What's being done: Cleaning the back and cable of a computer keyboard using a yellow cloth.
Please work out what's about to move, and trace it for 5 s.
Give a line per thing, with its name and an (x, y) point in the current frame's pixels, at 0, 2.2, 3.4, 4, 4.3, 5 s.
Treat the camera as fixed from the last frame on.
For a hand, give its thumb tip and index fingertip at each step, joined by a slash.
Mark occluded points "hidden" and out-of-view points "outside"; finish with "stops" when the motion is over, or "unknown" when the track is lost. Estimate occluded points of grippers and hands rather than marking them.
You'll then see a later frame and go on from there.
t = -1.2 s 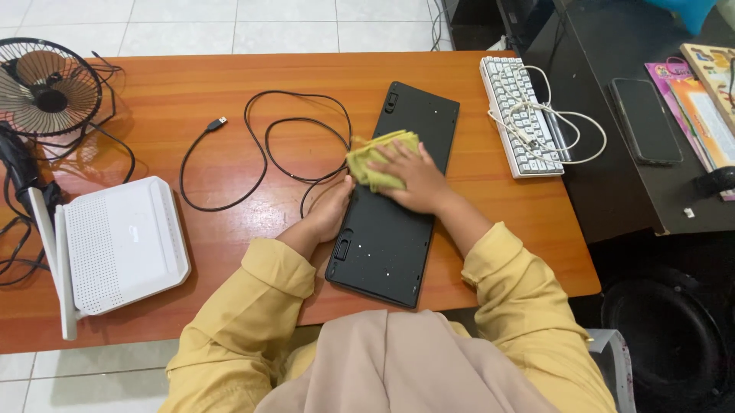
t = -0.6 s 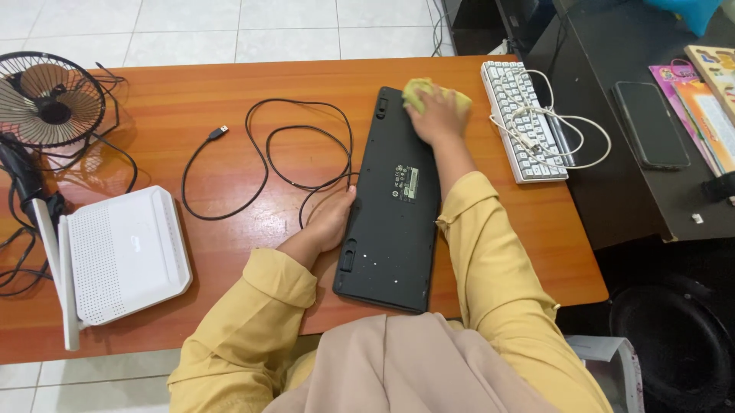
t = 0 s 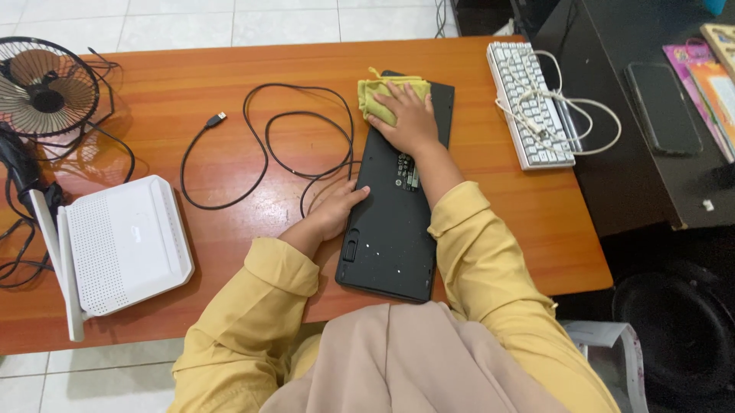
yellow cloth: (386, 98) (402, 111) (402, 111) (382, 114) (389, 111) (388, 240)
left hand: (368, 188)/(377, 186) (369, 199)/(378, 190) (367, 198)/(376, 195) (364, 199)/(374, 195) (360, 192)/(369, 192) (354, 182)/(378, 192)
right hand: (368, 119)/(375, 94) outside/(450, 407) unknown

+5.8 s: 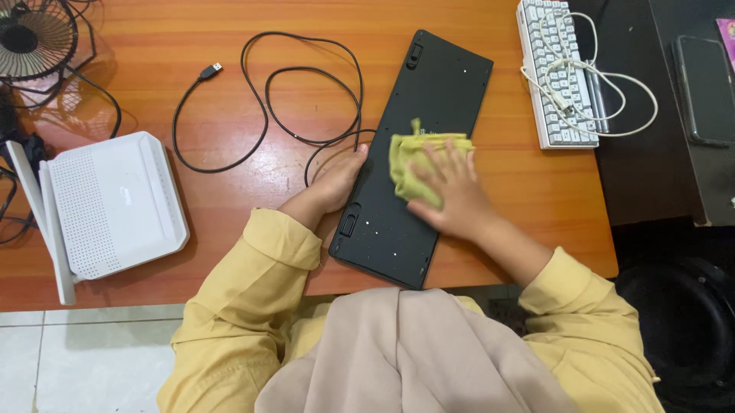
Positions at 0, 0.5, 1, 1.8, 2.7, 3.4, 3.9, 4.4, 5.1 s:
yellow cloth: (423, 163) (385, 184) (362, 242) (462, 72) (460, 70) (461, 71) (460, 71) (404, 99) (400, 45)
left hand: (363, 146)/(386, 160) (360, 144)/(383, 150) (357, 144)/(381, 151) (367, 152)/(383, 152) (371, 156)/(381, 155) stops
right hand: (410, 210)/(404, 167) (400, 228)/(375, 195) (396, 275)/(355, 253) (452, 94)/(460, 64) (451, 94)/(459, 64) (451, 95)/(459, 65) (451, 94)/(459, 64) (395, 127)/(396, 100) (386, 74)/(389, 47)

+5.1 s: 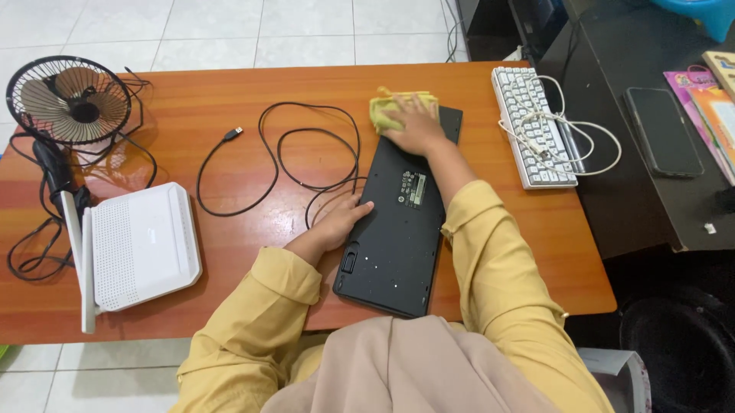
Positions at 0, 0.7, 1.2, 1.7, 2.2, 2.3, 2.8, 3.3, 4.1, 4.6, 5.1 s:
yellow cloth: (397, 110) (453, 114) (419, 119) (451, 115) (383, 203) (369, 233) (368, 234) (428, 155) stops
black keyboard: (399, 206) (399, 216) (404, 211) (396, 205) (393, 208) (396, 205) (402, 199) (403, 195) (401, 197) (406, 196) (405, 277)
left hand: (371, 205)/(379, 203) (372, 211)/(380, 205) (374, 210)/(380, 202) (374, 209)/(382, 199) (348, 185)/(380, 196) (340, 181)/(377, 198) (346, 182)/(384, 202) (362, 190)/(386, 198) (385, 228)/(384, 203) (388, 230)/(383, 209) (304, 157)/(302, 151)
right hand: (384, 133)/(387, 112) (442, 122)/(454, 105) (404, 137)/(412, 117) (445, 121)/(457, 103) (393, 235)/(374, 209) (384, 267)/(358, 243) (389, 276)/(356, 251) (421, 182)/(418, 156) stops

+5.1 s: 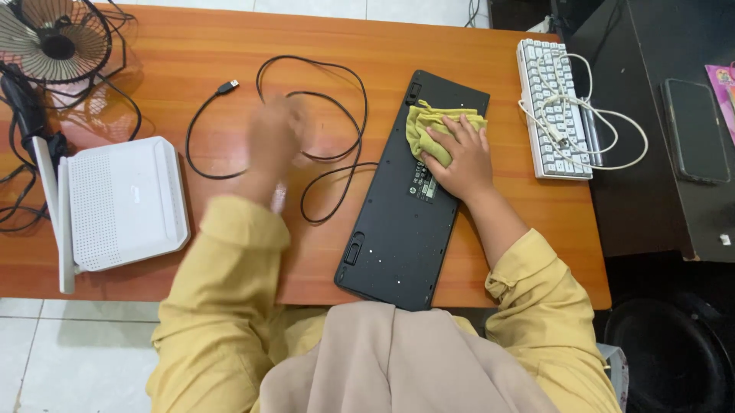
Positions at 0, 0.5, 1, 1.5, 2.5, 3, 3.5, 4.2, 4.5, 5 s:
yellow cloth: (438, 130) (439, 120) (518, 44) (477, 109) (468, 126) (582, 118) (468, 146) (495, 122) (470, 129) (529, 114)
black USB cable: (301, 128) (279, 127) (309, 161) (329, 250) (282, 318) hidden hidden (285, 262) (279, 265) (275, 245)
left hand: (299, 118)/(298, 111) (224, 94)/(212, 89) (274, 42)/(267, 49) (417, 183)/(416, 177) (417, 180)/(410, 177) (372, 161)/(370, 163) (405, 185)/(397, 181) (420, 192)/(415, 178) (417, 185)/(405, 177) (419, 189)/(409, 180)
right hand: (423, 156)/(428, 130) (436, 141)/(445, 113) (537, 49)/(517, 38) (545, 112)/(502, 64) (441, 153)/(464, 112) (594, 133)/(597, 80) (516, 166)/(495, 116) (485, 135)/(492, 92) (445, 154)/(470, 112) (541, 135)/(539, 96)

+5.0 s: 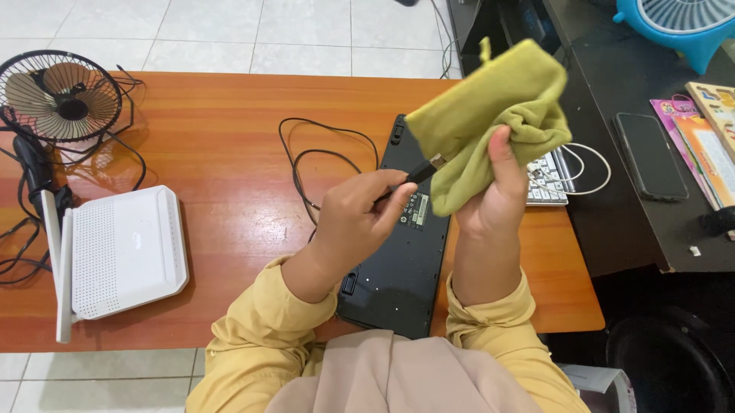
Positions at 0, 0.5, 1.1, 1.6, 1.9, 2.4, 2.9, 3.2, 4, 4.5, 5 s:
yellow cloth: (491, 120) (470, 155) (469, 142) (468, 137) (463, 139) (458, 141) (457, 142) (440, 143) (445, 134) (456, 129) (454, 143)
left hand: (409, 186)/(399, 180) (407, 201)/(406, 195) (408, 192)/(400, 186) (391, 178)/(383, 170) (384, 171)/(378, 165) (379, 165)/(370, 159) (367, 158)/(361, 155) (406, 183)/(393, 177) (404, 182)/(397, 180) (395, 173)/(388, 176) (398, 173)/(389, 174)
right hand: (502, 134)/(499, 107) (445, 174)/(451, 133) (516, 153)/(498, 135) (521, 141)/(503, 117) (515, 144)/(496, 120) (509, 144)/(488, 116) (509, 143)/(487, 116) (434, 169)/(440, 129) (458, 150)/(451, 118) (473, 140)/(469, 111) (432, 160)/(450, 129)

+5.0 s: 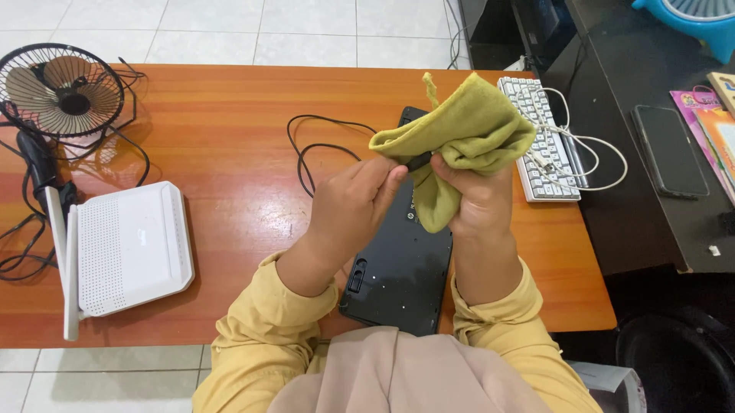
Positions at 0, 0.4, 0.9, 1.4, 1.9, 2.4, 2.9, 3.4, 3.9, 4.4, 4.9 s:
yellow cloth: (462, 138) (467, 137) (462, 139) (476, 158) (454, 139) (471, 137) (465, 140) (462, 142) (465, 137) (449, 139) (453, 135)
left hand: (403, 170)/(394, 171) (385, 164)/(377, 167) (399, 177)/(387, 166) (406, 190)/(398, 175) (407, 180)/(393, 171) (414, 189)/(398, 186) (415, 191)/(401, 189) (405, 180)/(397, 186) (396, 171)/(386, 176) (409, 182)/(392, 177) (414, 188)/(395, 180)
right hand: (439, 156)/(458, 123) (462, 145)/(457, 121) (457, 170)/(458, 126) (458, 182)/(462, 144) (478, 145)/(468, 113) (453, 163)/(468, 125) (464, 164)/(468, 121) (445, 165)/(458, 124) (476, 146)/(475, 109) (461, 159)/(460, 125) (435, 157)/(459, 120)

